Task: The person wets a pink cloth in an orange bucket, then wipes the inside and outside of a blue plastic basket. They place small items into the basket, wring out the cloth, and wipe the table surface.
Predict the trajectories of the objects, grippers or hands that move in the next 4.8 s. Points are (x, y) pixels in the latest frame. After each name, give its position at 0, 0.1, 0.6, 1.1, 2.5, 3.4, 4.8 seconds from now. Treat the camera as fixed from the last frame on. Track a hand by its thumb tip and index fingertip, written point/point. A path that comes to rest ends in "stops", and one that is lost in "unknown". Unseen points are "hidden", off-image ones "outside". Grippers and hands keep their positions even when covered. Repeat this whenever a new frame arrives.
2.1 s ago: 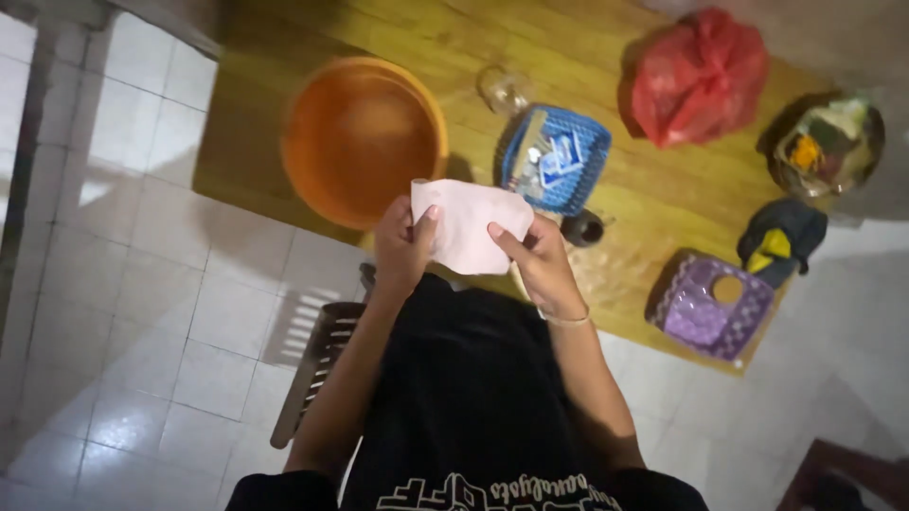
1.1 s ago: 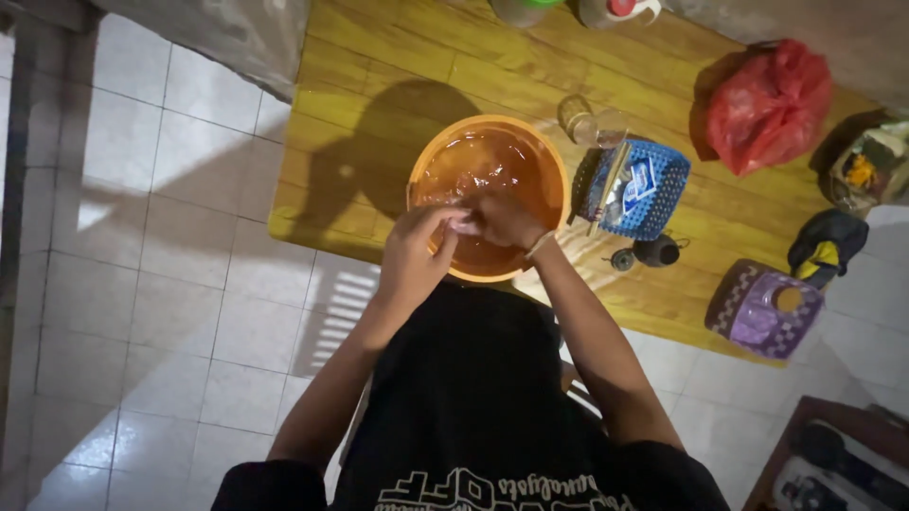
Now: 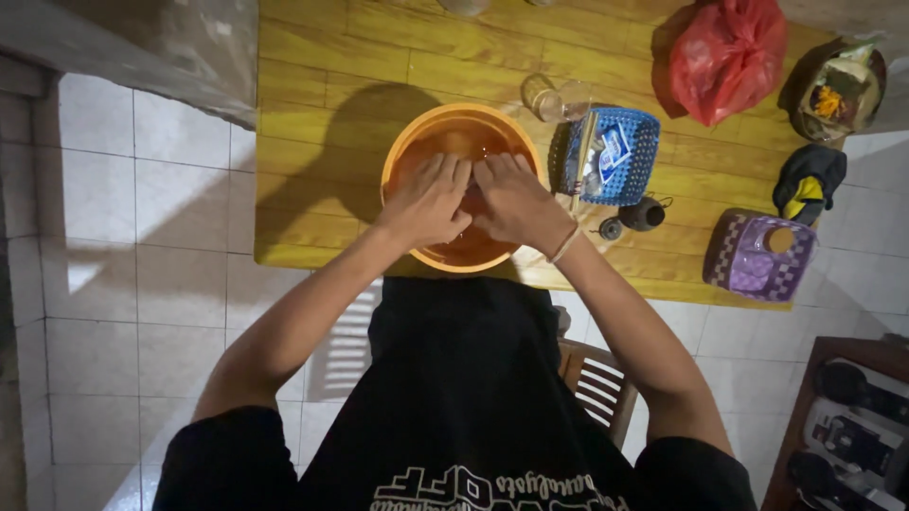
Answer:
left hand: (463, 214)/(463, 179) (461, 214)/(460, 180) (440, 195)/(448, 190) (461, 206)/(460, 167) (456, 176)/(457, 177) (446, 191)/(444, 191) (457, 205)/(452, 182)
right hand: (476, 223)/(479, 179) (487, 211)/(476, 175) (475, 182)/(471, 184) (466, 195)/(474, 172) (445, 209)/(464, 210) (461, 210)/(465, 196) (464, 181)/(467, 189)

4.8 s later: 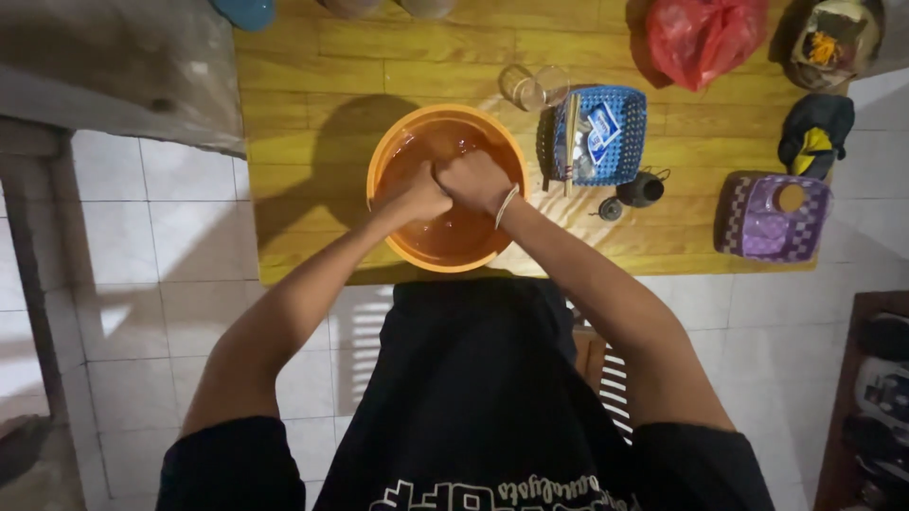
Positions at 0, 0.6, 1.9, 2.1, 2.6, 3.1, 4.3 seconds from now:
pink cloth: hidden (443, 188) (450, 195) (458, 191) (476, 168) (485, 171) (586, 193)
left hand: (447, 207)/(440, 185) (446, 209)/(440, 197) (458, 217)/(453, 214) (464, 211)/(439, 158) (461, 214)/(439, 173) (446, 199)/(418, 177) (564, 188)/(554, 182)
right hand: (451, 183)/(456, 190) (456, 185)/(459, 190) (460, 194)/(465, 186) (489, 198)/(487, 190) (476, 205)/(475, 195) (474, 188)/(482, 199) (608, 180)/(609, 182)

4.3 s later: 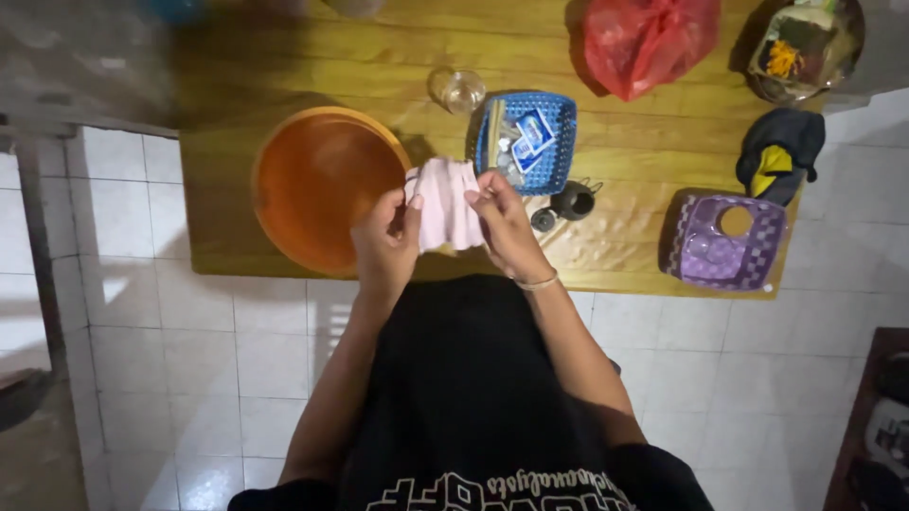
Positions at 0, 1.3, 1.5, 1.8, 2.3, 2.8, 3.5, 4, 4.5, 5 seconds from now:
pink cloth: (446, 204) (630, 201) (614, 202) (615, 199) (603, 203) (595, 207) (611, 224) (616, 225) (652, 225) (650, 220)
blue plastic basket: (524, 142) (524, 142) (524, 142) (536, 147) (542, 148) (539, 151) (531, 159) stops
bunch of sachets and sticks: (518, 141) (518, 141) (518, 141) (531, 141) (532, 143) (530, 147) (526, 160) (559, 154) (598, 142) (615, 133)
left hand: (417, 198)/(413, 191) (505, 184)/(497, 156) (537, 173)/(516, 130) (549, 157)/(520, 114) (533, 159)/(522, 118) (531, 169)/(520, 117) (530, 171)/(528, 145) (568, 157)/(544, 134) (609, 136)/(571, 117) (615, 124)/(595, 106)
right hand: (471, 192)/(475, 194) (637, 193)/(647, 169) (623, 190)/(629, 169) (621, 187)/(625, 168) (612, 191)/(615, 174) (606, 198)/(610, 179) (622, 212)/(627, 197) (632, 215)/(636, 197) (670, 217)/(680, 204) (660, 213)/(670, 197)

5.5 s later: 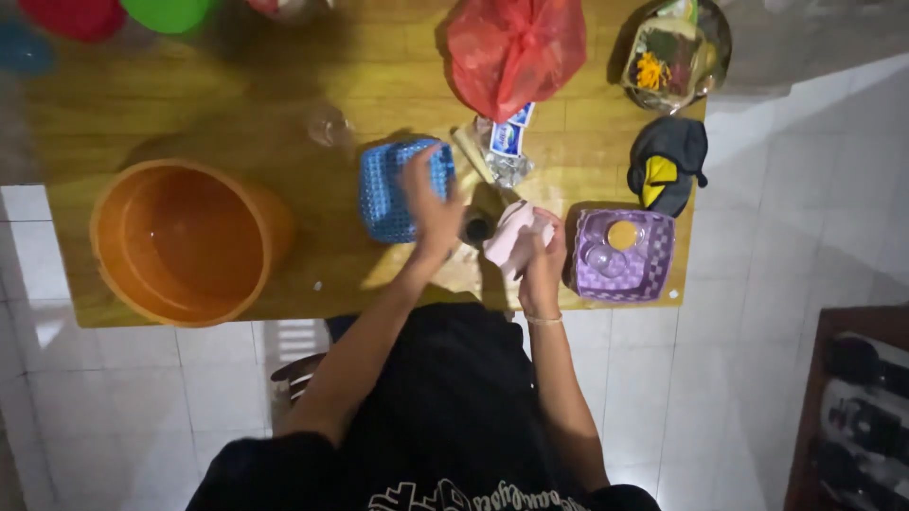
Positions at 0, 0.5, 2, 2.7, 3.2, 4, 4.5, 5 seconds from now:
pink cloth: (516, 237) (469, 238) (385, 210) (213, 218) (322, 190) (358, 178) (272, 220) (293, 195)
blue plastic basket: (405, 190) (401, 209) (301, 237) (262, 206) (211, 175) (280, 180) (287, 177) (238, 192)
left hand: (455, 177)/(439, 143) (359, 220)/(353, 212) (210, 288)/(176, 216) (150, 248)/(131, 163) (84, 217)/(73, 138) (190, 222)/(163, 154) (164, 219)/(155, 133) (146, 244)/(115, 165)
right hand: (528, 228)/(542, 208) (465, 245)/(480, 227) (434, 235)/(443, 219) (219, 260)/(166, 199) (374, 184)/(364, 194) (411, 195)/(401, 181) (289, 202)/(271, 213) (309, 235)/(264, 221)

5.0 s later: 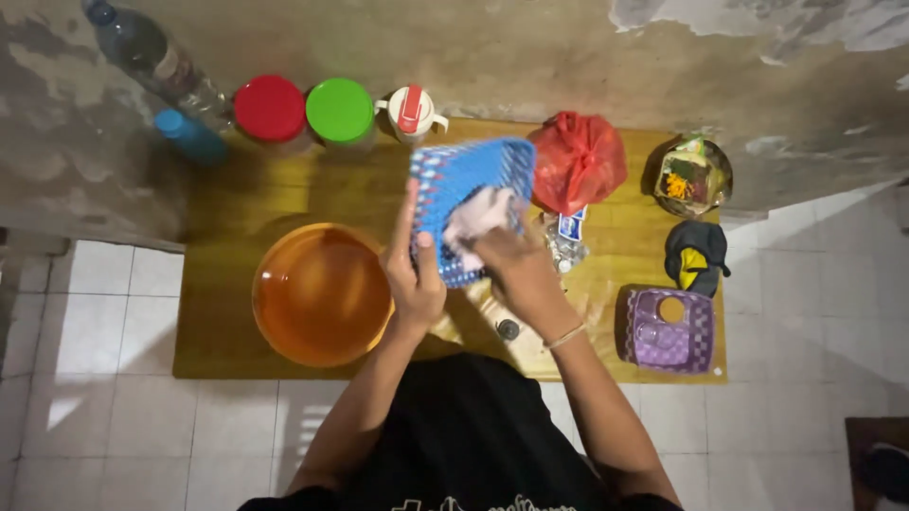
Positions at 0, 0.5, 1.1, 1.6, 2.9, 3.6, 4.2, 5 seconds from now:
pink cloth: (480, 223) (530, 214) (488, 256) (462, 222) (534, 245) (503, 261) (467, 262) (501, 287)
blue plastic basket: (470, 209) (480, 216) (479, 224) (486, 231) (483, 233) (471, 236) (475, 239) (529, 256)
left hand: (422, 232)/(413, 183) (430, 235)/(425, 191) (434, 234)/(405, 193) (431, 237)/(422, 196) (435, 244)/(431, 208) (422, 238)/(421, 203) (424, 248)/(425, 217) (467, 264)/(466, 226)
right hand: (484, 253)/(457, 240) (539, 238)/(513, 216) (506, 249)/(487, 259) (457, 260)/(438, 243) (552, 260)/(555, 243) (544, 273)/(545, 273) (481, 286)/(462, 274) (514, 323)/(485, 287)

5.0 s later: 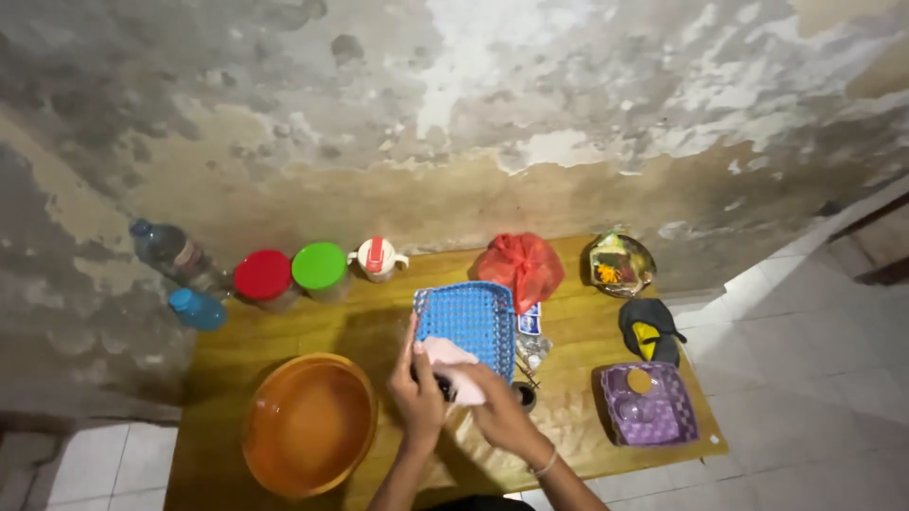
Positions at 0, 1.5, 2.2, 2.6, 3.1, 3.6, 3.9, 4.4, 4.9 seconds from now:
pink cloth: (452, 366) (497, 394) (532, 398) (564, 386) (561, 383) (556, 390) (598, 340) (572, 356) (550, 371)
blue plastic basket: (466, 334) (498, 387) (529, 386) (545, 384) (534, 395) (580, 375) (596, 357) (557, 352) (566, 345)
left hand: (417, 348)/(413, 319) (453, 408)/(448, 371) (501, 408)/(471, 375) (510, 402)/(482, 367) (495, 403)/(473, 368) (538, 376)/(517, 340) (562, 373)/(541, 334) (514, 365)/(496, 330) (518, 355)/(502, 325)
right hand: (470, 397)/(438, 368) (499, 443)/(477, 394) (536, 437)/(518, 405) (584, 411)/(573, 370) (597, 386)/(582, 372) (587, 391)/(576, 391) (582, 385)/(571, 342) (610, 354)/(595, 352) (568, 368)/(557, 392)

